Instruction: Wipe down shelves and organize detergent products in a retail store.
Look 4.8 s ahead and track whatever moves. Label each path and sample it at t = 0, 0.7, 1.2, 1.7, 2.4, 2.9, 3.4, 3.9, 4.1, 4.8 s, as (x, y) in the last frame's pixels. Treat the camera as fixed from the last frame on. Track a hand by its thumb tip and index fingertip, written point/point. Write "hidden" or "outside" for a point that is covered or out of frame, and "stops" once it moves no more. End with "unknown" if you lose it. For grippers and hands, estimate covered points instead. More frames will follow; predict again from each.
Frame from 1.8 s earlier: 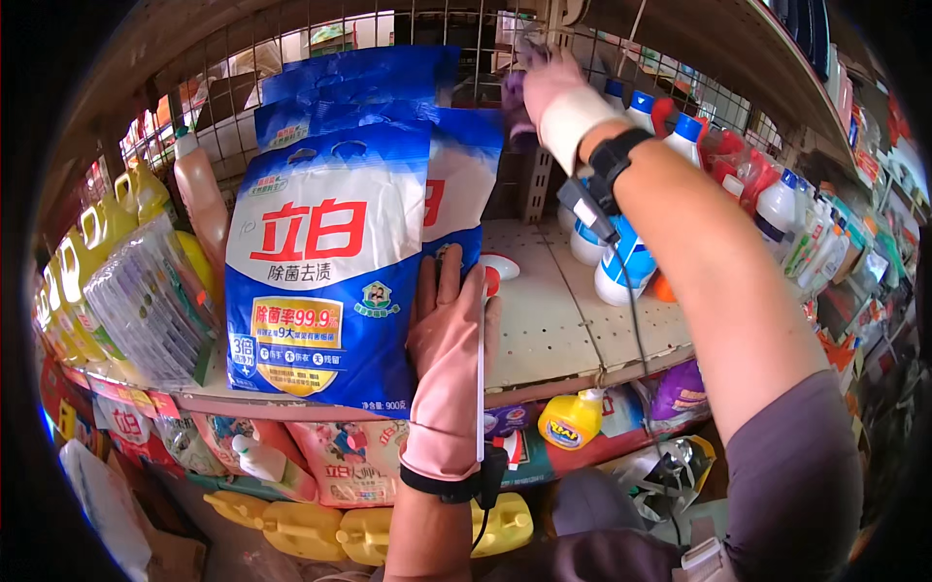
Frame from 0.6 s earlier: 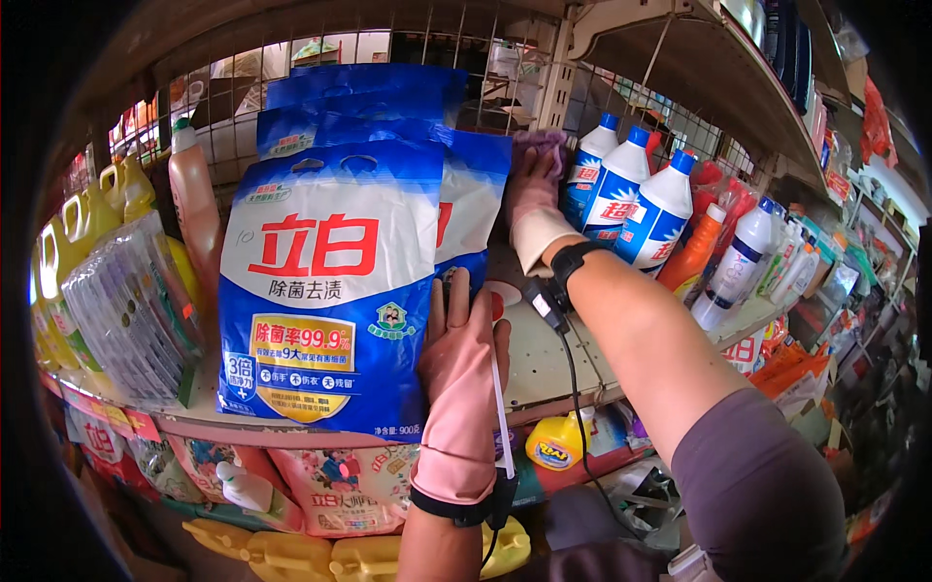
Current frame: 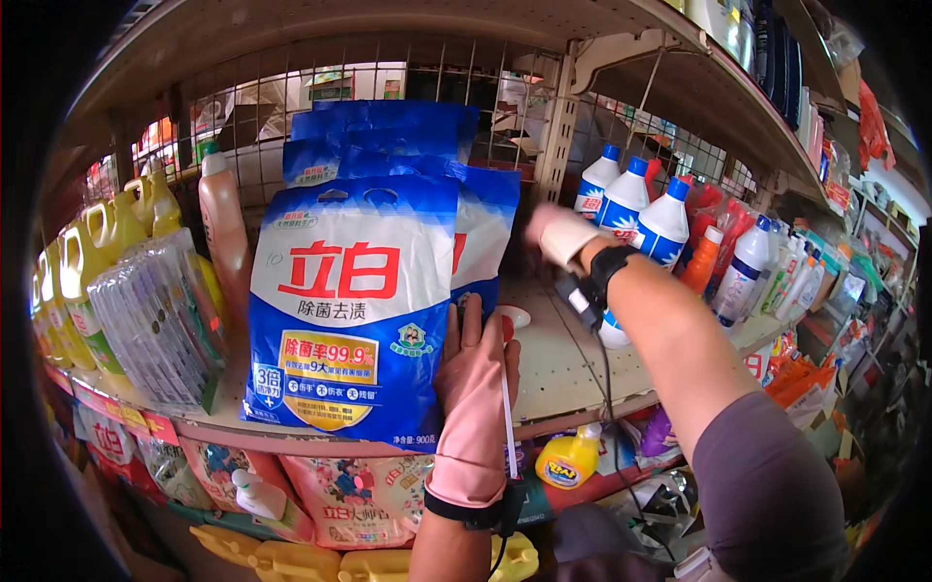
purple cleaning cloth: (533, 163) (506, 104) (472, 135) (462, 66) (495, 55) (604, 45) (405, 24) (450, 30) (579, 79) (522, 309)
red and white spray nozzle with tube: (510, 322) (500, 325) (499, 325) (501, 326) (508, 322) (534, 314) (506, 323) (500, 326) (506, 323) (498, 322)
right hand: (542, 247)/(538, 239) (489, 130)/(476, 118) (480, 142)/(481, 136) (482, 48)/(475, 38) (521, 53)/(517, 36) (555, 47)/(551, 38) (461, 26)/(440, 6) (556, 19)/(547, 11) (621, 65)/(616, 55) (525, 326)/(523, 321)

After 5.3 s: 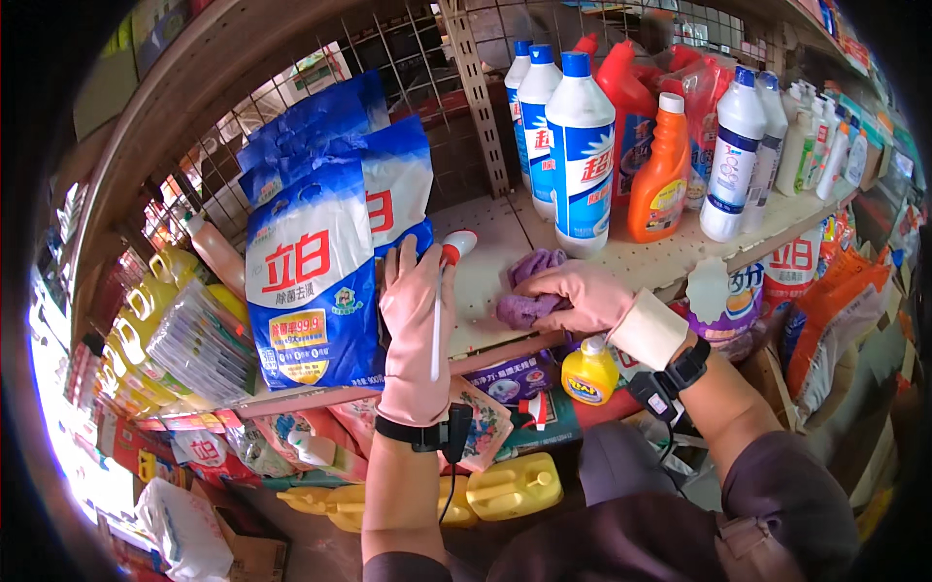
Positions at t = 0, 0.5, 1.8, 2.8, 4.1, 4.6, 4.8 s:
red and white spray nozzle with tube: (454, 249) (472, 203) hidden (478, 190) stops
red and white spray nozzle with tube: (534, 412) (534, 412) (546, 398) (561, 439) (501, 348) (467, 189) (481, 188)
left hand: (445, 265)/(435, 242) (461, 166)/(447, 177) (543, 378)/(543, 378) (580, 440)/(566, 423) (530, 371)/(502, 313) (484, 194)/(453, 172) (478, 198)/(454, 181)

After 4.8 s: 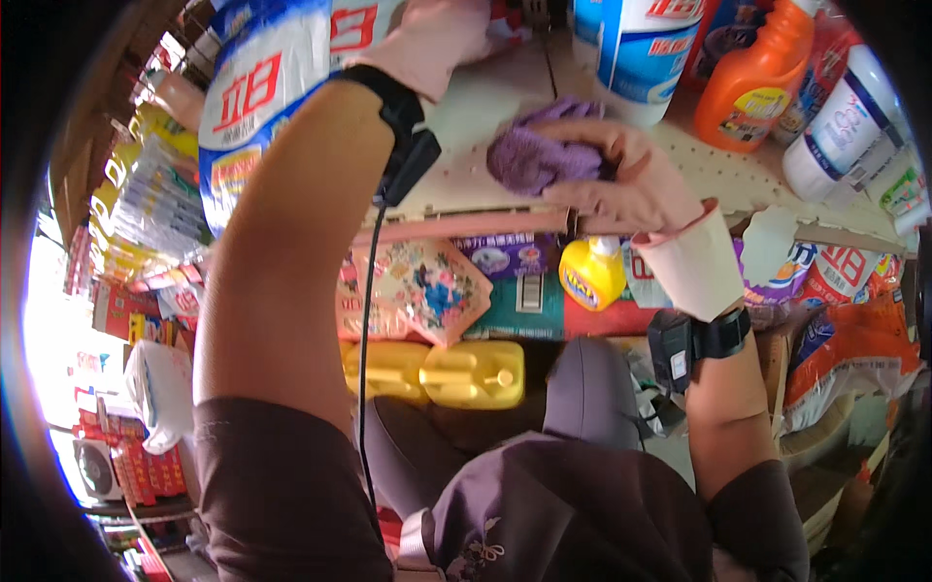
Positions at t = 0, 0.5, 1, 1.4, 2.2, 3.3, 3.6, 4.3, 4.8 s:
purple cleaning cloth: (539, 151) (522, 162) (532, 167) (539, 151) (544, 158) (548, 166) (581, 224) (660, 234) (808, 228)
red and white spray nozzle with tube: (504, 26) (452, 61) (452, 61) (452, 61) hidden hidden hidden hidden hidden
peach floral detergent pouch with pink cap: (425, 288) (425, 288) (424, 302) (436, 304) (314, 49) (421, 24) (424, 33) (436, 53) (459, 72)
left hand: (495, 36)/(466, 13) (427, 138)/(414, 110) (386, 289)/(383, 286) (391, 312)/(400, 314) (185, 101)/(226, 92) (454, 77)/(396, 60) (446, 82)/(405, 59) (457, 142)/(408, 77) (488, 172)/(421, 113)
right hand: (547, 201)/(527, 144) (546, 206)/(524, 143) (544, 217)/(524, 151) (539, 191)/(535, 136) (548, 204)/(540, 150) (559, 210)/(555, 161) (580, 266)/(588, 210) (655, 218)/(672, 210) (688, 166)/(704, 169)

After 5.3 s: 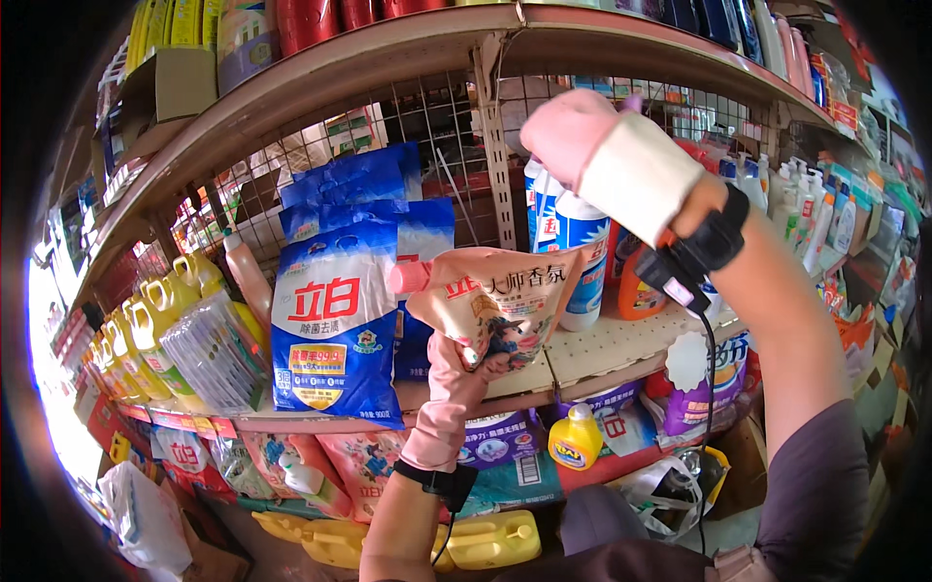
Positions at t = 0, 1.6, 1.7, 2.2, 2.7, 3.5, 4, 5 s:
purple cleaning cloth: (632, 105) (581, 366) (593, 360) (591, 364) (520, 450) (595, 407) (597, 364) (391, 227)
peach floral detergent pouch with pink cap: (499, 303) (481, 256) stops
yellow bottle with white cap: (575, 439) (575, 439) (575, 439) (553, 461) (520, 491) (490, 380) (544, 298) (535, 306)
left hand: (518, 350)/(486, 317) (606, 452)/(575, 419) (615, 432)/(564, 410) (539, 460)/(515, 456) (522, 487)/(502, 473) (451, 387)/(427, 339) (566, 267)/(520, 236) (391, 233)/(382, 207)
right hand: (567, 152)/(566, 150) (574, 349)/(575, 340) (583, 341)/(583, 333) (588, 347)/(586, 339) (523, 465)/(514, 447) (598, 391)/(581, 402) (602, 345)/(602, 339) (573, 353)/(565, 359)

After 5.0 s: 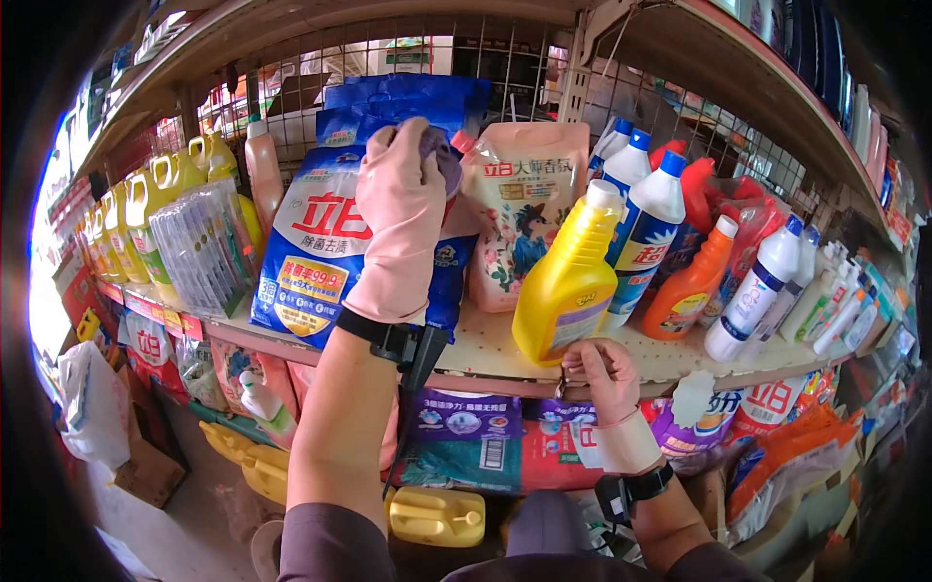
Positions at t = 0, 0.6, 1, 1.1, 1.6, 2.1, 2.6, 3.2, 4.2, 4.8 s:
purple cleaning cloth: (438, 157) (497, 334) (511, 370) (499, 365) (384, 105) (381, 66) (386, 64) (409, 90) (361, 162) (363, 143)
stack of blue and white detergent bags: (332, 236) (332, 236) (332, 236) (332, 236) (332, 236) (332, 236) (332, 236) (332, 236) (348, 236) (372, 248)
left hand: (436, 163)/(436, 133) (488, 334)/(499, 285) (502, 408)/(487, 342) (504, 421)/(487, 346) (298, 273)/(271, 272) (297, 279)/(279, 284) (300, 280)/(280, 285) (300, 284)/(282, 286) (333, 211)/(317, 158) (350, 232)/(339, 186)
right hand: (586, 348)/(575, 352) (585, 353)/(578, 353) (517, 415)/(542, 347) (478, 401)/(507, 322) (410, 94)/(366, 83) (393, 59)/(378, 58) (392, 75)/(385, 69) (406, 112)/(407, 91) (349, 141)/(365, 177) (380, 155)/(362, 139)

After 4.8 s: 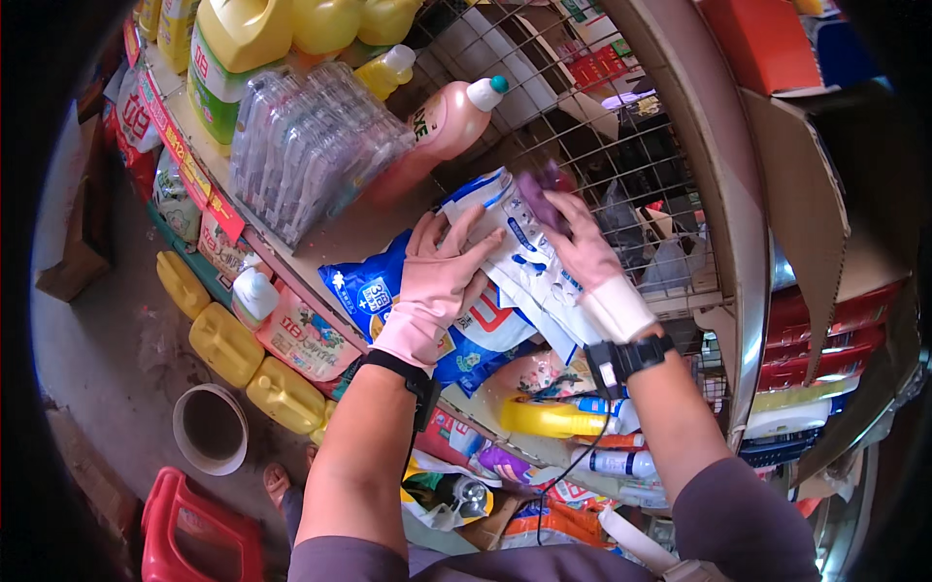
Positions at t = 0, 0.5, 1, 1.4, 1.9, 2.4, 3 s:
purple cleaning cloth: (542, 196) (610, 159) (587, 120) (622, 97) (627, 93) (664, 149) (608, 198)
right hand: (544, 228)/(546, 193) (615, 170)/(610, 159) (585, 139)/(581, 124) (611, 130)/(607, 120) (634, 133)/(635, 114) (647, 179)/(662, 155) (597, 220)/(631, 190)

